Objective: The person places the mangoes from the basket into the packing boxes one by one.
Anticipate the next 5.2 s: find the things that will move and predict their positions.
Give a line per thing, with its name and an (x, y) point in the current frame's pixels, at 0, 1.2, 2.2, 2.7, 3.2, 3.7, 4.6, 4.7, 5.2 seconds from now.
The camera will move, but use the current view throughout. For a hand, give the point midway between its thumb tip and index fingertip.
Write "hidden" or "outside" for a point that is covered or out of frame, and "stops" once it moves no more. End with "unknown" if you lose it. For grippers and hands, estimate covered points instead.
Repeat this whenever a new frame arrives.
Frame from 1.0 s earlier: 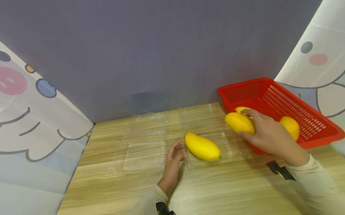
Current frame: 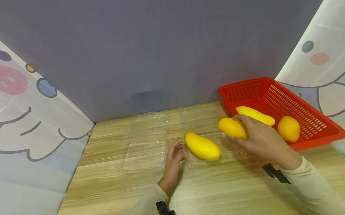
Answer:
small orange-yellow mango: (233, 129) (224, 137) (221, 138) (220, 138) (217, 139) (212, 139) (203, 140) (203, 141) (208, 143)
clear plastic clamshell box: (210, 142) (210, 142) (210, 142) (210, 142) (210, 142) (210, 142) (197, 147) stops
left hand: (183, 148) (183, 147) (184, 148) (184, 148) (184, 149) (181, 150) (171, 143) (171, 143) (169, 139)
right hand: (237, 130) (228, 139) (223, 140) (222, 138) (218, 139) (215, 141) (205, 142) (205, 141) (218, 128)

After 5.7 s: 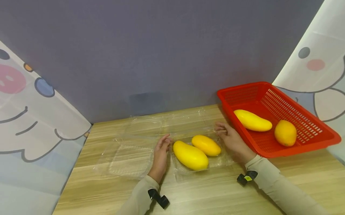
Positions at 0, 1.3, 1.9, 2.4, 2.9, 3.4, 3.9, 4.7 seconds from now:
right hand: (219, 129) (215, 128) (217, 126) (221, 124) (212, 137) (208, 149) (203, 157) (200, 152)

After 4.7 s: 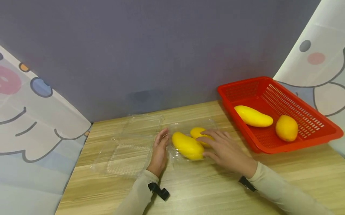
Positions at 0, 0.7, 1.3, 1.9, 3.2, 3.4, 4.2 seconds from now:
left hand: (166, 134) (166, 138) (166, 143) (168, 151) (173, 157) stops
right hand: (200, 150) (200, 147) (201, 150) (200, 149) (202, 156) (202, 156) (220, 139)

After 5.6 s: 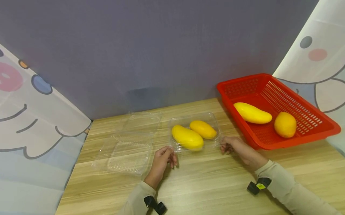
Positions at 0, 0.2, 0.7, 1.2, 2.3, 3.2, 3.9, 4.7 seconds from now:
right hand: (224, 148) (224, 148) (223, 147) (222, 145) (222, 145) (221, 144) (221, 139) (192, 145)

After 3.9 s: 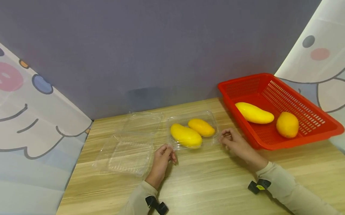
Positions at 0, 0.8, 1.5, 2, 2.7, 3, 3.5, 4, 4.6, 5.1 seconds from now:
clear plastic clamshell box: (192, 130) (192, 130) (192, 131) (192, 131) (193, 131) (193, 131) (192, 131) (193, 129) (195, 122) (195, 115)
clear plastic clamshell box: (135, 144) (135, 144) (135, 144) (135, 144) (135, 144) (136, 145) (137, 144) (142, 143) (147, 141) (150, 143)
left hand: (173, 153) (173, 152) (162, 146) (120, 137) (89, 143) (97, 144) (100, 147) (109, 148) (116, 148) (119, 149)
right hand: (222, 139) (193, 145) (193, 144) (192, 144) (190, 145) (191, 143) (191, 143) (194, 140) (197, 131) (197, 122)

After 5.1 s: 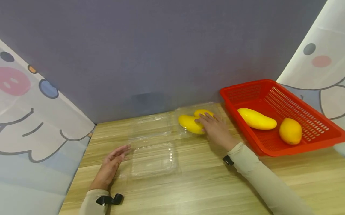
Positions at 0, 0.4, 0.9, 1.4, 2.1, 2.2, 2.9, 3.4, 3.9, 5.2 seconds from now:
clear plastic clamshell box: (198, 120) (199, 115) (200, 112) stops
clear plastic clamshell box: (153, 147) (155, 146) (163, 153) stops
left hand: (121, 153) (125, 155) (132, 161) stops
right hand: (199, 127) (202, 121) (202, 118) (202, 114) (250, 97) (255, 95) (254, 102) (244, 110) (247, 115) (254, 120)

